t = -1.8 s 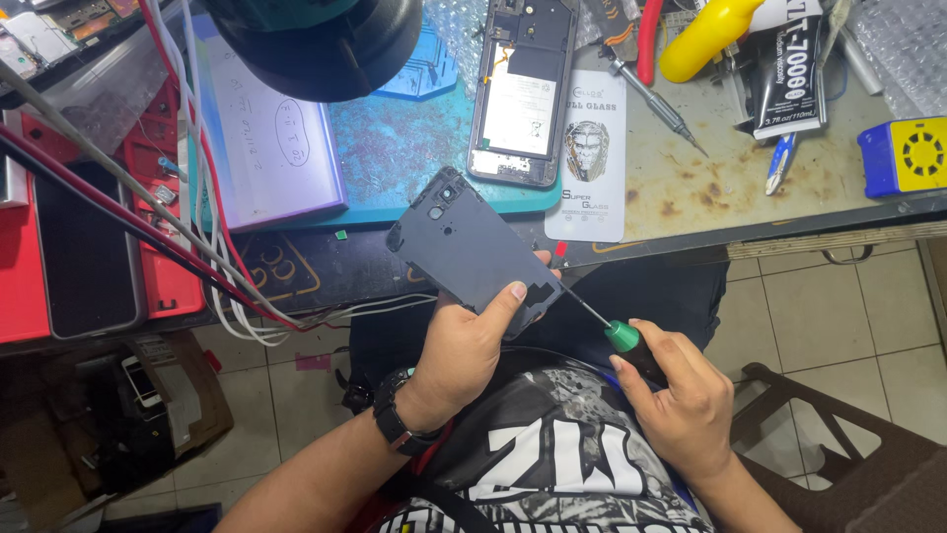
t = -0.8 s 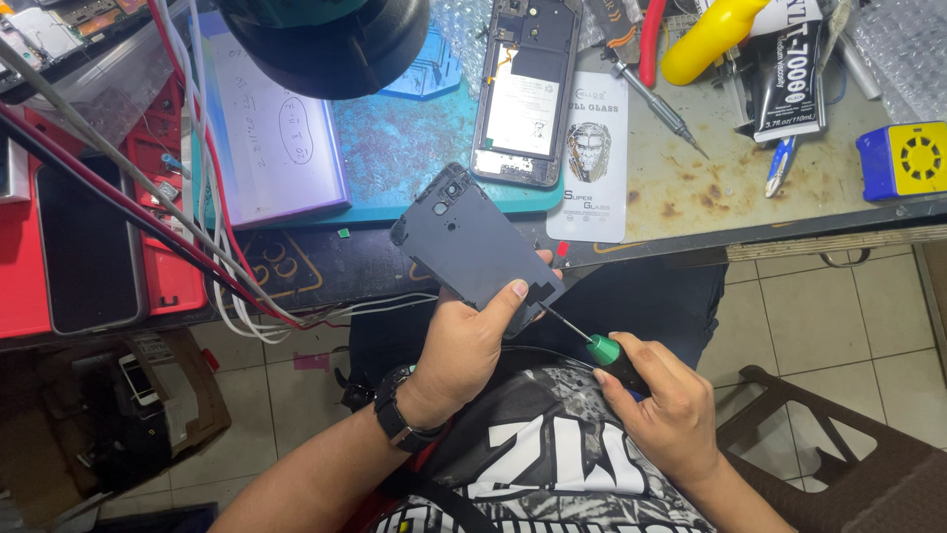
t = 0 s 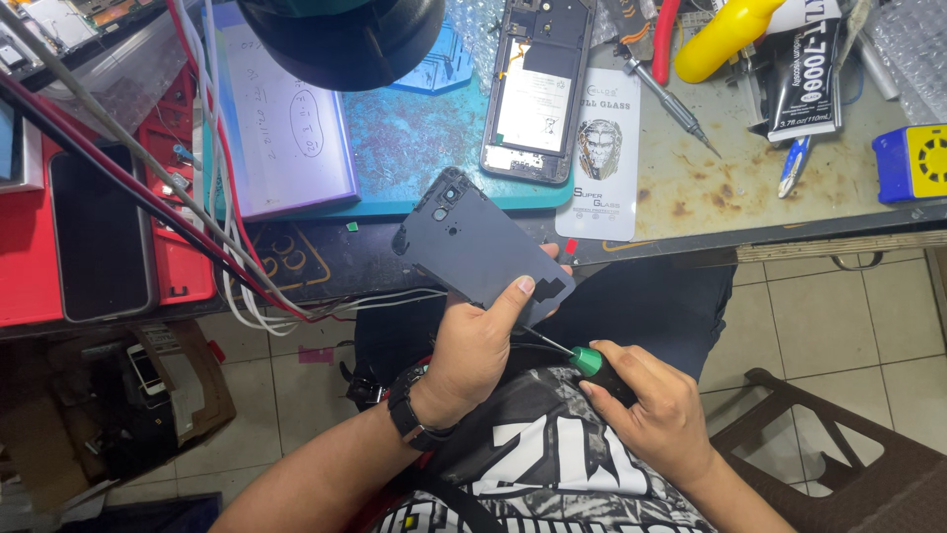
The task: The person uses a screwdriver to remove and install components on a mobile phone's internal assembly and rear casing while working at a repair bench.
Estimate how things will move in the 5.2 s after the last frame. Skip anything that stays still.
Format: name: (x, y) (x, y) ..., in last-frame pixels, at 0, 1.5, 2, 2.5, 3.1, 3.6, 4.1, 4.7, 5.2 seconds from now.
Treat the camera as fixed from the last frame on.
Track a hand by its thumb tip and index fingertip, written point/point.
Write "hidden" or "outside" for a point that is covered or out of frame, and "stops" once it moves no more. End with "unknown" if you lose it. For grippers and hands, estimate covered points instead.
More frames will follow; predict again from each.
gray phone back cover: (482, 249) (483, 267) (534, 307) (535, 293) (531, 278) (529, 277) (531, 274) (534, 266) (586, 283)
green and black screwdriver: (589, 361) (633, 364) (717, 300) (670, 275) (655, 311) (626, 329) (605, 348) (582, 373) (611, 341)
left hand: (527, 276)/(549, 249) (529, 278)/(559, 244) (571, 389)/(619, 321) (502, 327)/(542, 283) (506, 303)/(542, 278) (505, 302)/(541, 276) (484, 292)/(529, 279) (477, 283)/(532, 263) (556, 323)/(584, 293)
right hand: (584, 382)/(594, 342) (624, 385)/(615, 346) (643, 327)/(684, 295) (668, 306)/(673, 267) (648, 332)/(664, 296) (624, 352)/(636, 315) (604, 371)/(612, 333) (582, 395)/(585, 352) (615, 376)/(603, 331)

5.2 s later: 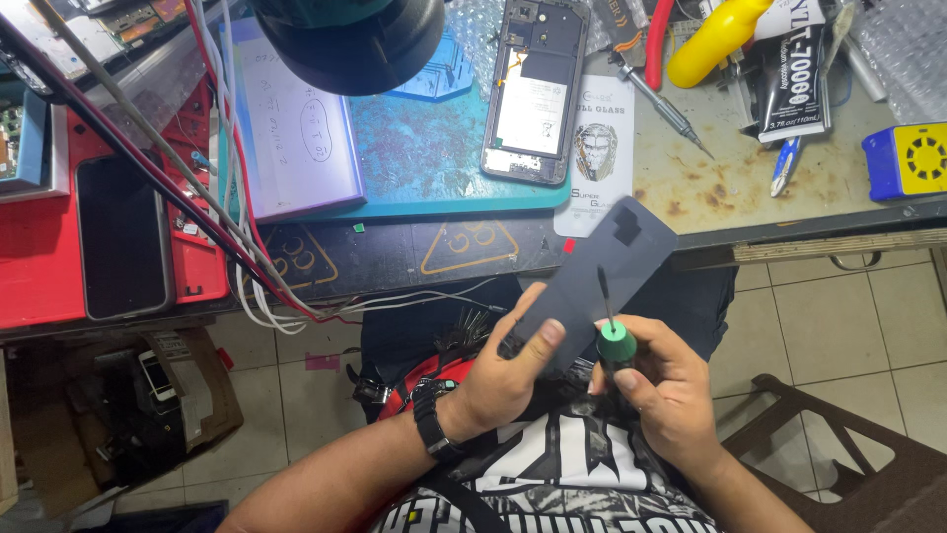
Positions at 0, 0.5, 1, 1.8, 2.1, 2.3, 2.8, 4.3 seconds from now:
gray phone back cover: (590, 284) (562, 310) (498, 244) (496, 244) (499, 247) (500, 247) (495, 244) (490, 245)
green and black screwdriver: (616, 342) (613, 348) (616, 329) (614, 349) (610, 352) (606, 354) stops
left hand: (560, 322)/(589, 295) (567, 350)/(591, 341) (508, 279)/(539, 263) stops
right hand: (620, 376)/(608, 333) (617, 379)/(614, 330) (622, 354)/(627, 309) (615, 373)/(623, 331) (613, 376)/(619, 335) (608, 376)/(616, 335) (606, 375)/(614, 336) (598, 376)/(609, 338)

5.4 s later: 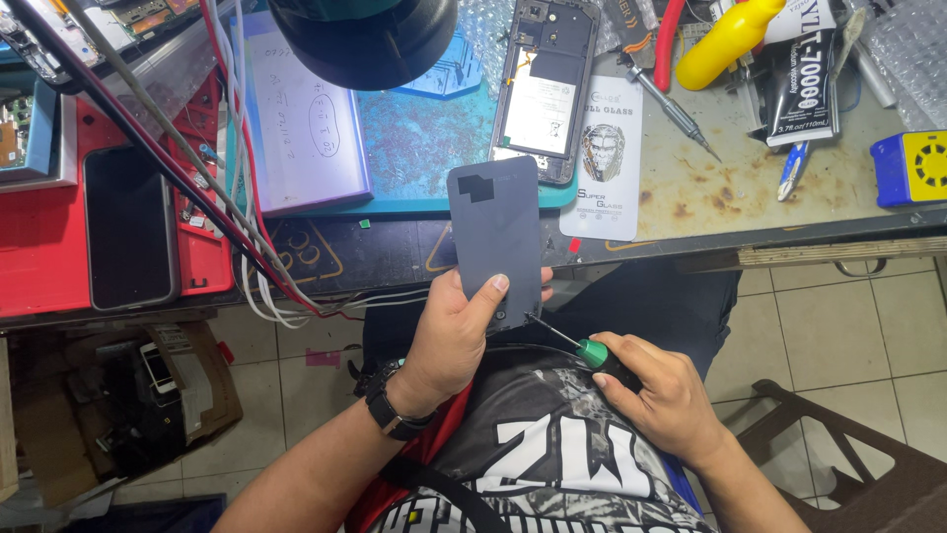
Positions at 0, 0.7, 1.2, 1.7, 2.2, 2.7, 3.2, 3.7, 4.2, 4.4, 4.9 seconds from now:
gray phone back cover: (497, 246) (499, 246) (499, 246) (495, 246) (476, 252) (478, 286) (481, 296) (485, 297) (481, 292) (492, 311) (510, 363)
green and black screwdriver: (593, 352) (588, 354) (586, 354) (586, 352) (601, 344) (609, 338) (609, 332) (613, 333) (689, 311) (688, 326) (684, 323)
left hand: (506, 274)/(534, 260) (506, 273)/(536, 263) (507, 274)/(538, 264) (503, 274)/(537, 264) (503, 280)/(529, 254) (519, 307)/(536, 299) (532, 315)/(549, 310) (533, 314)/(551, 304) (527, 311)/(540, 299) (541, 321)/(552, 309) (563, 347)/(580, 326)
right hand: (595, 376)/(595, 337) (593, 377)/(591, 340) (591, 376)/(589, 338) (586, 375)/(588, 337) (597, 365)/(605, 333) (610, 358)/(610, 329) (609, 353)/(606, 326) (617, 352)/(607, 326) (662, 341)/(672, 299) (623, 333)/(639, 308) (608, 325)/(632, 310)

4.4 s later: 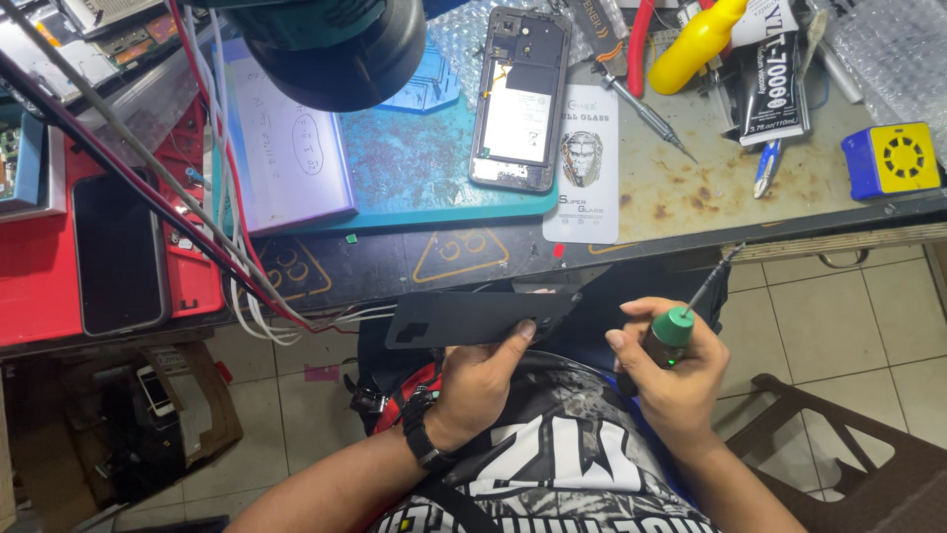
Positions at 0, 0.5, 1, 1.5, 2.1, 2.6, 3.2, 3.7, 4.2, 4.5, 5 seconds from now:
gray phone back cover: (481, 318) (498, 369) (548, 442) (533, 450) (494, 306) (492, 286) (632, 175) stops
green and black screwdriver: (675, 326) (669, 322) (708, 350) (723, 378) (690, 316) (605, 346) (695, 311) (630, 408) (642, 414) (644, 408) (660, 415)
left hand: (530, 326)/(541, 314) (551, 351)/(566, 329) (571, 417)/(592, 402) (566, 431)/(588, 409) (537, 339)/(556, 313) (513, 331)/(508, 301) (614, 227)/(592, 182) (563, 421)/(552, 411) (562, 407)/(551, 403) (567, 407)/(562, 403) (559, 409)/(535, 409)
right hand: (612, 335)/(626, 310) (596, 328)/(618, 312) (621, 367)/(648, 347) (635, 351)/(673, 350) (643, 322)/(662, 320) (597, 378)/(596, 333) (688, 347)/(692, 306) (651, 445)/(637, 388) (672, 459)/(663, 397) (673, 452)/(664, 392) (721, 470)/(685, 398)

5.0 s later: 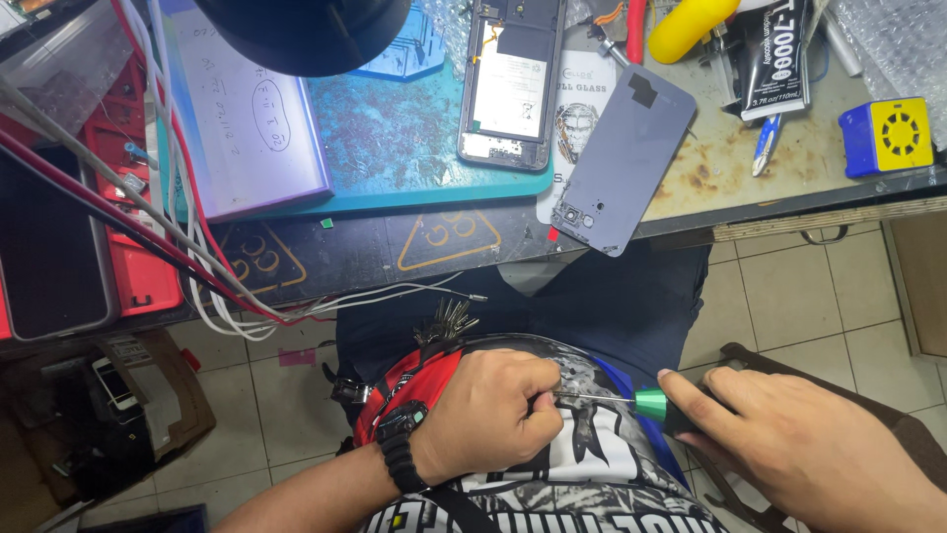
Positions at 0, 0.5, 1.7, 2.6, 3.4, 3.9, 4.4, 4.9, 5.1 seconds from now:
gray phone back cover: (623, 160) (623, 160) (643, 152) (638, 156) (616, 157) stops
green and black screwdriver: (651, 403) (708, 366) (687, 304) (657, 307) (701, 300) (694, 307) (691, 304) (673, 307) (672, 312)
left hand: (549, 403)/(524, 404) (528, 332)/(542, 315) (596, 250)/(606, 213) (592, 255)/(604, 216) (615, 265)/(641, 224) (617, 263)/(638, 218) stops
right hand: (709, 452)/(674, 382) (734, 412)/(726, 341) (688, 335)/(704, 292) (659, 338)/(669, 296) (700, 327)/(720, 292) (693, 333)/(712, 298) (691, 331)/(706, 293) (674, 336)/(687, 296) (673, 336)/(687, 298)

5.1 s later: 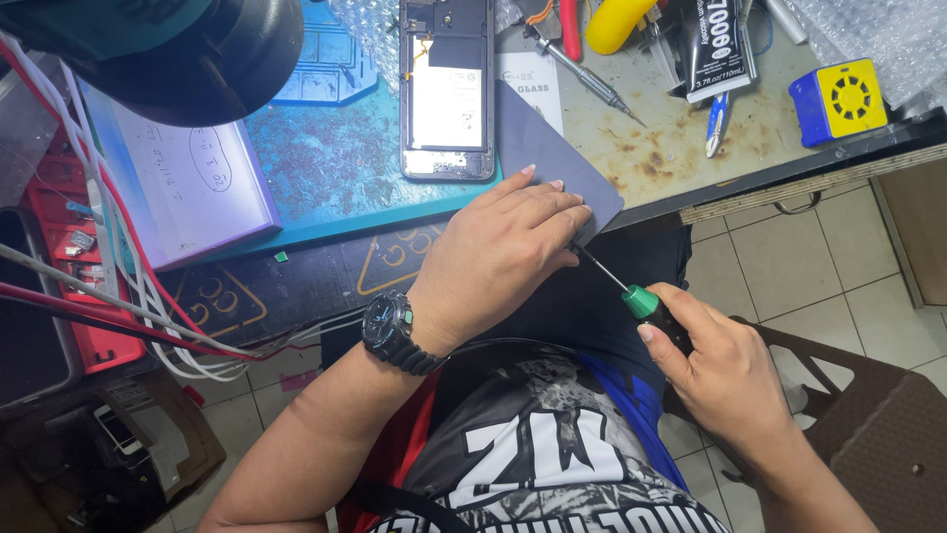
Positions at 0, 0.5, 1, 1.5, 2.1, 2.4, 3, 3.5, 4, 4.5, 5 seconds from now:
gray phone back cover: (545, 164) (552, 171) (566, 171) (649, 137) (591, 208) stops
green and black screwdriver: (641, 302) (672, 310) (691, 287) (751, 288) (694, 286) (711, 280) (705, 280) (706, 283) (691, 285) (677, 292) (679, 295)
left hand: (572, 264)/(584, 210) (568, 243)/(591, 214) (591, 239)/(622, 145) (656, 198)/(725, 76) (614, 260)/(607, 165) (616, 258)/(603, 160) (613, 254)/(596, 160) (613, 255)/(596, 159) (613, 255)/(594, 160) (614, 263)/(593, 166) (616, 260)/(594, 168)
right hand: (643, 327)/(655, 286) (676, 335)/(686, 298) (689, 315)/(709, 278) (737, 307)/(754, 283) (690, 310)/(706, 278) (701, 302)/(723, 272) (694, 304)/(717, 274) (695, 306)/(720, 273) (681, 311)/(710, 274) (668, 315)/(691, 282) (672, 317)/(694, 284)

